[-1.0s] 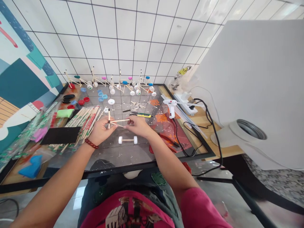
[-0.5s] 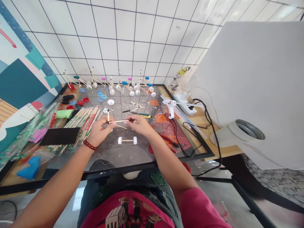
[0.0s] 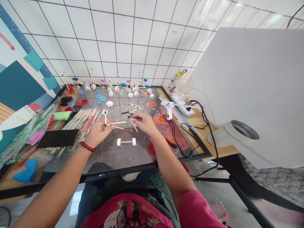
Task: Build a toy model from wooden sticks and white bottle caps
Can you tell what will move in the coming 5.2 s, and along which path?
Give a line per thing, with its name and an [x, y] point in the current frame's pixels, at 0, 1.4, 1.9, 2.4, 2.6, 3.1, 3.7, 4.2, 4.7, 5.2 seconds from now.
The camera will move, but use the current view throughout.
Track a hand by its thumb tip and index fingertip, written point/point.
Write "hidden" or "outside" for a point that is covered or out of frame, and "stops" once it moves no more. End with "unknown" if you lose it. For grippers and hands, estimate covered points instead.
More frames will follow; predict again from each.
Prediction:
wooden stick frame with white cap wheel: [110, 124] [113, 123] [117, 122] [117, 123] [117, 125] [115, 122] [109, 121] [111, 122] [111, 122] [106, 119]
red-handled pliers: [168, 143] [168, 143] [168, 143] [168, 143] [168, 143] [168, 143] [168, 143] [168, 143] [168, 143] [154, 134]
left hand: [115, 125]/[112, 125] [118, 130]/[116, 118] [118, 134]/[117, 119] [118, 134]/[116, 117] [120, 134]/[116, 116] [119, 129]/[115, 117] [114, 120]/[111, 118] [116, 123]/[113, 119] [118, 126]/[113, 124] [114, 120]/[108, 119]
right hand: [131, 119]/[130, 120] [127, 125]/[125, 126] [128, 128]/[125, 128] [131, 128]/[127, 126] [130, 129]/[127, 127] [129, 129]/[127, 130] [129, 128]/[127, 127] [125, 131]/[124, 130] [126, 128]/[125, 129] [159, 139]/[159, 134]

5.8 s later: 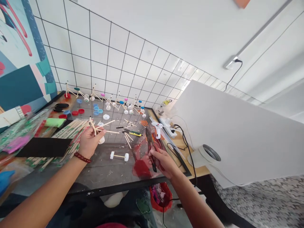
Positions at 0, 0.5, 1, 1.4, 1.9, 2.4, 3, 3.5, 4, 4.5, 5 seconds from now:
wooden stick frame with white cap wheel: [100, 129] [97, 128] [104, 130] [109, 135] [105, 133] [106, 133] [107, 135] [106, 131] [104, 127] [106, 131] [107, 135]
red-handled pliers: [151, 148] [124, 148] [139, 148] [139, 159] [131, 161] [127, 153] [126, 150] [128, 148] [127, 139] [130, 145] [129, 146]
left hand: [108, 130]/[103, 130] [104, 129]/[101, 129] [107, 133]/[106, 133] [114, 142]/[112, 134] [112, 135]/[107, 134] [112, 137]/[109, 134] [114, 138]/[111, 135] unknown
right hand: [148, 151]/[150, 155] [129, 164]/[122, 150] [144, 163]/[136, 148] [145, 169]/[135, 153] [139, 179]/[127, 162] [132, 170]/[121, 154] [128, 170]/[121, 155] [126, 165]/[127, 158] [121, 159]/[124, 149] [126, 169]/[126, 160] unknown

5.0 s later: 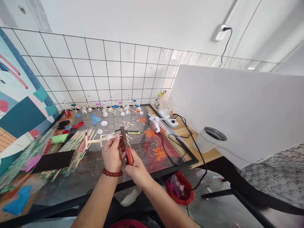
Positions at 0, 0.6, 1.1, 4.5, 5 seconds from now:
wooden stick frame with white cap wheel: [98, 140] [97, 144] [99, 142] [95, 133] [96, 126]
red-handled pliers: [125, 146] [125, 149] [130, 148] [141, 125] [140, 123]
left hand: [120, 133]/[119, 136] [123, 135]/[125, 138] [125, 134]/[129, 138] [94, 127]/[87, 125] [96, 121]/[98, 122]

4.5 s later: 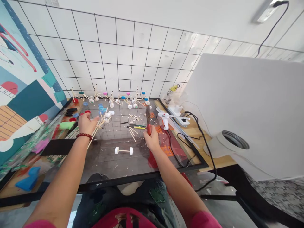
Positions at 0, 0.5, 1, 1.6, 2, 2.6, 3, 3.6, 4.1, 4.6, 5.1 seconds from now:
wooden stick frame with white cap wheel: [100, 124] [102, 117] [125, 119] [124, 124] [125, 117] [116, 125] [117, 126] [101, 120] [98, 120] [102, 121] [106, 123]
red-handled pliers: [148, 120] [149, 118] [153, 115] [143, 117] [147, 120] [143, 123] [145, 123] [135, 124] [131, 127] [129, 126] [133, 124]
left hand: [100, 117]/[93, 114] [102, 112]/[104, 112] [123, 117]/[125, 120] [126, 117]/[126, 110] [115, 122]/[107, 109] [117, 130]/[115, 124] [120, 133]/[116, 124] [108, 121]/[102, 119] [105, 120]/[99, 119] [108, 123]/[103, 120] [111, 124]/[108, 123]
right hand: [145, 132]/[146, 130] [137, 125]/[142, 124] [136, 121]/[143, 121] [131, 127]/[137, 124] [134, 124]/[140, 124] [132, 123]/[136, 126] [134, 123]/[138, 126] [130, 129]/[132, 128] [128, 135]/[132, 131] [134, 139]/[126, 126] [134, 135]/[129, 128]

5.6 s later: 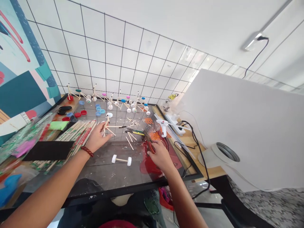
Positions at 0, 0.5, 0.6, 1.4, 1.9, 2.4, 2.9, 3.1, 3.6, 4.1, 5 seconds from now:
wooden stick frame with white cap wheel: [108, 127] [108, 127] [108, 127] [111, 126] [112, 127] [115, 129] [116, 131] [116, 131] [112, 128] [114, 128] [98, 120]
red-handled pliers: [149, 143] [153, 142] [153, 142] [158, 147] stops
left hand: [113, 134]/[109, 125] [112, 134]/[108, 125] [111, 134]/[108, 126] [115, 135]/[109, 125] [116, 137]/[111, 127] [118, 139]/[114, 128] [119, 138]/[116, 132] [119, 139]/[116, 132] [116, 135]/[109, 125] [117, 137]/[111, 127] [107, 124]/[96, 120]
right hand: [150, 151]/[148, 148] [154, 149]/[153, 147] [154, 148]/[153, 145] [130, 136]/[127, 137] [130, 136]/[128, 134] [132, 135]/[127, 128] [123, 142]/[128, 125] [123, 142]/[128, 127] [136, 136]/[133, 134] [136, 135]/[133, 135] [138, 139]/[134, 139]

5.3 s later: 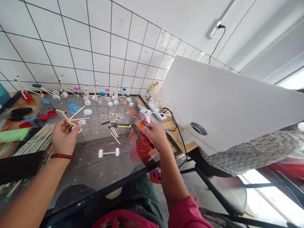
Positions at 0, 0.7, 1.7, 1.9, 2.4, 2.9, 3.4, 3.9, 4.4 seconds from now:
wooden stick frame with white cap wheel: [72, 120] [77, 121] [76, 118] [79, 121] [87, 123] [90, 126] [86, 125] stops
left hand: [87, 124]/[74, 122] [87, 125]/[77, 122] [85, 124]/[75, 121] [88, 124]/[78, 121] [93, 129]/[87, 123] [95, 133]/[89, 124] [90, 132]/[85, 124] [94, 134]/[88, 125] [94, 132]/[87, 125]
right hand: [144, 128]/[143, 129] [126, 125]/[121, 124] [105, 129]/[100, 126] [102, 134]/[101, 134] [105, 138]/[103, 130] [106, 137]/[104, 130] [106, 139]/[100, 134] [108, 139]/[104, 133] [111, 136]/[102, 135]

